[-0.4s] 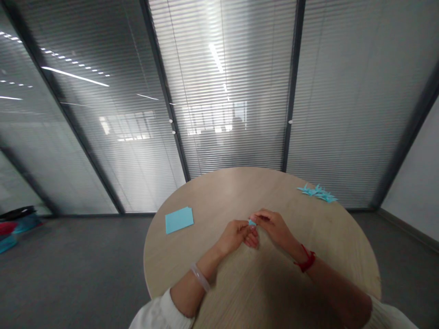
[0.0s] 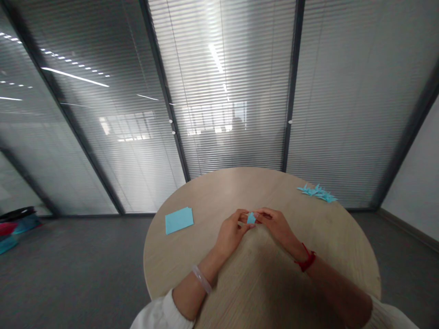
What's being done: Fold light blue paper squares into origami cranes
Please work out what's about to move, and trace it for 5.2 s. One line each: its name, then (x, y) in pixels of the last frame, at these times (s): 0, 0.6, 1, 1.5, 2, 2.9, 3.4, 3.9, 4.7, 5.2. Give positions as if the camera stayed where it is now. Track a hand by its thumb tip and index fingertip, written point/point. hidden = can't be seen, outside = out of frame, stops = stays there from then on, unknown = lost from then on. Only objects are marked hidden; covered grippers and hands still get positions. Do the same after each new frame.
light blue origami crane: (251, 218) (248, 216) (249, 215) (250, 218) (250, 219) (253, 229) (252, 225) (251, 220) (248, 216) (250, 216)
left hand: (253, 225)/(251, 214) (249, 220)/(250, 213) (249, 219)/(253, 212) (248, 218)/(253, 212) (246, 218)/(248, 213) (254, 224)/(248, 216) (251, 220)/(248, 218) (254, 224)/(252, 217) (250, 218)/(247, 215) (251, 217)/(249, 217)
right hand: (254, 214)/(251, 216) (251, 220)/(249, 214) (252, 217)/(251, 210) (254, 215)/(255, 215) (252, 216)/(252, 213) (252, 218)/(253, 225) (251, 217)/(252, 219) stops

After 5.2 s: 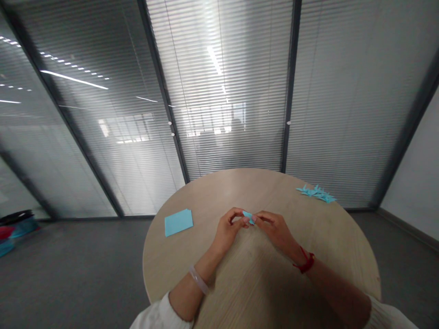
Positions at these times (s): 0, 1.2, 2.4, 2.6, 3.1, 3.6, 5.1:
left hand: (250, 218)/(248, 218) (250, 218)/(247, 215) (245, 217)/(245, 215) (245, 217)/(245, 215) (246, 217)/(245, 217) (243, 213)/(246, 219) (240, 213)/(235, 208)

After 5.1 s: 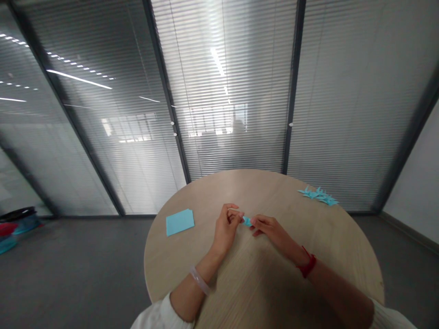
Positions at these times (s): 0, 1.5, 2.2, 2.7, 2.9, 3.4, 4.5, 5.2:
left hand: (242, 214)/(237, 209) (241, 215)/(239, 210) (237, 212)/(233, 207) (230, 208)/(225, 208) (231, 208)/(225, 209) (242, 213)/(243, 211) (244, 213)/(247, 215) (243, 213)/(245, 214)

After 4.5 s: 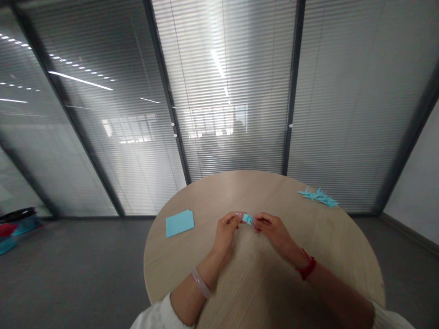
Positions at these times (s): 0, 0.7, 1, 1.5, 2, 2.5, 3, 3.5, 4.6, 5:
light blue origami crane: (248, 219) (249, 218) (249, 218) (250, 220) (252, 221) (250, 219) (250, 218) (250, 218) (249, 213) (249, 207)
left hand: (244, 214)/(247, 217) (243, 215)/(245, 215) (243, 214)/(245, 216) (246, 215)/(246, 215) (252, 221)/(247, 219) (246, 217)/(246, 220) (244, 217)/(244, 219) (244, 217)/(245, 219) (239, 215)/(237, 208) (233, 210)/(236, 207)
right hand: (252, 221)/(251, 223) (252, 224)/(250, 225) (251, 225)/(253, 227) (252, 223)/(251, 225) (252, 223)/(253, 226) (254, 223)/(255, 228) (257, 220)/(257, 227) (256, 221)/(254, 225) (262, 217)/(262, 224) (261, 215)/(261, 219)

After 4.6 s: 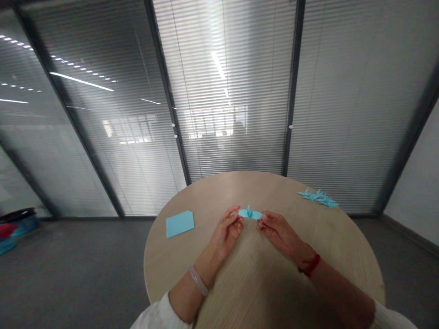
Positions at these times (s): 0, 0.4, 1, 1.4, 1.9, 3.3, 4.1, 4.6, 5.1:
light blue origami crane: (250, 213) (249, 207) (246, 217) (249, 222) (250, 231) (250, 231) (251, 232) stops
left hand: (239, 215)/(238, 208) (234, 210)/(236, 208) (241, 215)/(241, 213) (245, 218)/(244, 217) (250, 221)/(251, 219) (254, 226)/(252, 222) (255, 228)/(251, 228) (255, 228)/(252, 231) (254, 226)/(252, 233)
right hand: (262, 218)/(262, 224) (262, 215)/(262, 220) (252, 223)/(254, 229) (258, 215)/(257, 218) (251, 225)/(251, 227) (254, 224)/(254, 224) (255, 225)/(252, 225) (255, 227)/(252, 228) (256, 227)/(253, 229)

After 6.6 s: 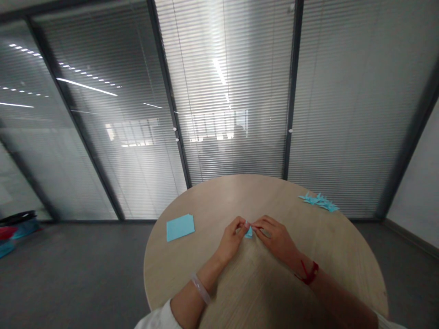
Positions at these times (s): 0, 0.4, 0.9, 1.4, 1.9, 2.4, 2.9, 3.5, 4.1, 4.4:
left hand: (250, 223)/(247, 231) (252, 226)/(250, 229) (253, 230)/(252, 229) (254, 233)/(254, 233) (253, 230)/(251, 231) (251, 226)/(250, 230) stops

